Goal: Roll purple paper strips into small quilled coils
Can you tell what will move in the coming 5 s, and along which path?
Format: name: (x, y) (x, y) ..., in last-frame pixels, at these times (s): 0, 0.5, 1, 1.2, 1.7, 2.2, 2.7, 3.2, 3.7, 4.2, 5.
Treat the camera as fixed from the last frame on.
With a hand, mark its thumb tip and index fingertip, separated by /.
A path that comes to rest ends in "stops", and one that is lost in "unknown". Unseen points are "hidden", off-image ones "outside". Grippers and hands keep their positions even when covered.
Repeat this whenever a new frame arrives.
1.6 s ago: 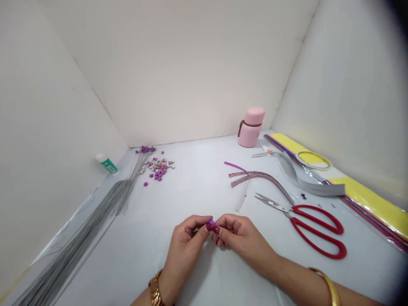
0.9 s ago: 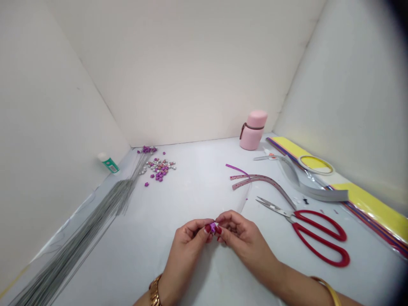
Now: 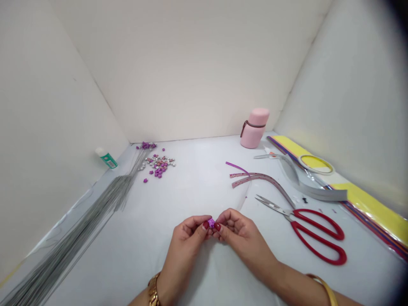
left hand: (211, 223)/(214, 220) (213, 226)/(216, 223) (216, 228)/(219, 227) (218, 228)/(222, 228) (217, 226)/(223, 226) (215, 228)/(220, 226) (213, 230)/(215, 224) (212, 229)/(218, 226) (212, 231)/(220, 225) (210, 233)/(220, 225) (207, 231)/(213, 231)
right hand: (216, 226)/(219, 228) (216, 228)/(219, 226) (216, 229)/(217, 222) (216, 230)/(217, 222) (217, 225)/(214, 222) (215, 228)/(212, 221) (216, 223)/(217, 235) (216, 223)/(215, 239) (218, 222)/(217, 239) (222, 233)/(221, 244) (223, 231)/(217, 239)

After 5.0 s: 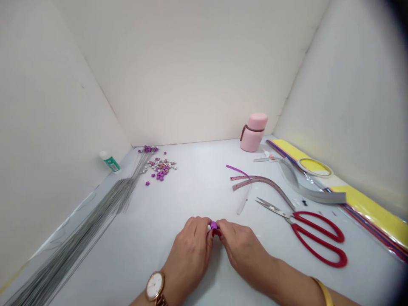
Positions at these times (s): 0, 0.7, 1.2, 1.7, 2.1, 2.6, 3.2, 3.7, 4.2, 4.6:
left hand: (208, 232)/(215, 232) (209, 236)/(211, 244) (208, 235)/(212, 243) (211, 231)/(218, 237) (210, 234)/(216, 239) (208, 233)/(212, 241) (208, 229)/(213, 240) (209, 228)/(217, 234) (211, 232)/(217, 236) (210, 232)/(213, 242)
right hand: (224, 233)/(219, 240) (223, 237)/(220, 245) (224, 239)/(218, 245) (220, 231)/(207, 222) (220, 228)/(209, 226) (220, 232)/(207, 225) (220, 231)/(206, 225) (219, 227)/(210, 222) (219, 228)/(209, 225) (219, 229)/(211, 229)

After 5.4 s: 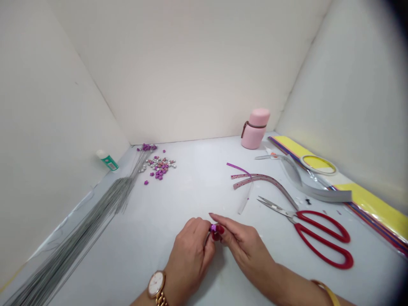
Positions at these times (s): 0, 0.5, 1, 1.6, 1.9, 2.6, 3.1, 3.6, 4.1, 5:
left hand: (209, 234)/(214, 243) (212, 233)/(217, 237) (211, 233)/(217, 239) (211, 236)/(213, 246) (209, 234)/(215, 241) (210, 236)/(218, 233) (210, 236)/(213, 246) (210, 236)/(213, 243) (212, 237)/(217, 229) (208, 231)/(216, 227)
right hand: (221, 229)/(209, 220) (220, 228)/(209, 223) (220, 230)/(208, 224) (223, 233)/(209, 227) (222, 232)/(209, 223) (222, 229)/(211, 227) (224, 234)/(210, 230) (222, 231)/(210, 222) stops

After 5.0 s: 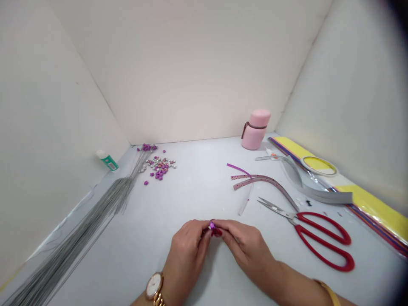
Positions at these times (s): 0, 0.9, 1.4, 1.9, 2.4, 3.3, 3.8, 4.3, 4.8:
small purple folded paper star: (212, 226) (214, 227) (216, 227) (214, 227) (133, 188) stops
purple paper strip with white back: (245, 173) (245, 173) (245, 173) (245, 173) (245, 173) (210, 231) (213, 231) (206, 221) (212, 255)
purple paper strip with white back: (248, 196) (248, 196) (248, 196) (248, 196) (248, 196) (208, 230) (215, 237) (243, 189) (287, 168)
left hand: (208, 232)/(216, 228) (216, 230)/(218, 235) (214, 226)/(218, 231) (215, 228)/(217, 231) (200, 215)/(199, 209) (208, 220)/(208, 231) (209, 222)/(206, 236) (198, 215)/(206, 222) (226, 257)/(222, 283)
right hand: (222, 229)/(211, 225) (219, 229)/(215, 235) (220, 219)/(217, 238) (218, 220)/(216, 241) (249, 190)/(253, 192) (211, 235)/(215, 243) (212, 237)/(218, 241) (249, 191)/(251, 195) (283, 172)/(287, 176)

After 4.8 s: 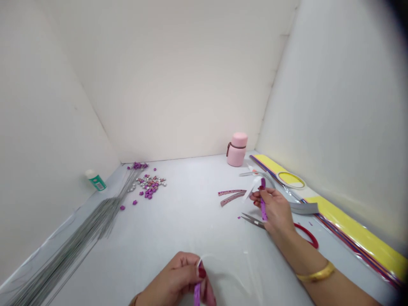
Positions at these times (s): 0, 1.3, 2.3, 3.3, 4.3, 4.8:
purple paper strip with white back: (199, 272) (197, 249) (205, 242) (208, 246) (200, 243) (200, 245)
purple paper strip with white back: (261, 184) (235, 205) stops
left hand: (211, 272)/(208, 299) (203, 246)/(204, 249) (196, 252)/(207, 239) (213, 253)/(215, 249) (195, 242)/(199, 241) (201, 245)/(206, 243)
right hand: (260, 187)/(263, 191) (212, 232)/(212, 240) (207, 242)/(209, 243) (205, 244)/(208, 250) (210, 239)/(209, 243) (205, 243)/(206, 249)

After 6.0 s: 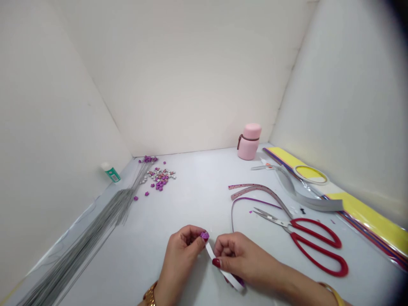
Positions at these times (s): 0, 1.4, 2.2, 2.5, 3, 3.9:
purple paper strip with white back: (211, 252) (208, 237) (215, 243) (218, 248) (220, 239) (218, 232)
left hand: (206, 235)/(207, 237) (195, 224)/(196, 225) (213, 240)/(213, 246) (215, 249)/(217, 256) (217, 249)/(218, 268) (216, 246)/(221, 260)
right hand: (213, 257)/(219, 261) (222, 228)/(217, 232) (211, 239)/(212, 236) (223, 219)/(226, 227) (219, 222)/(220, 237) (215, 229)/(222, 244)

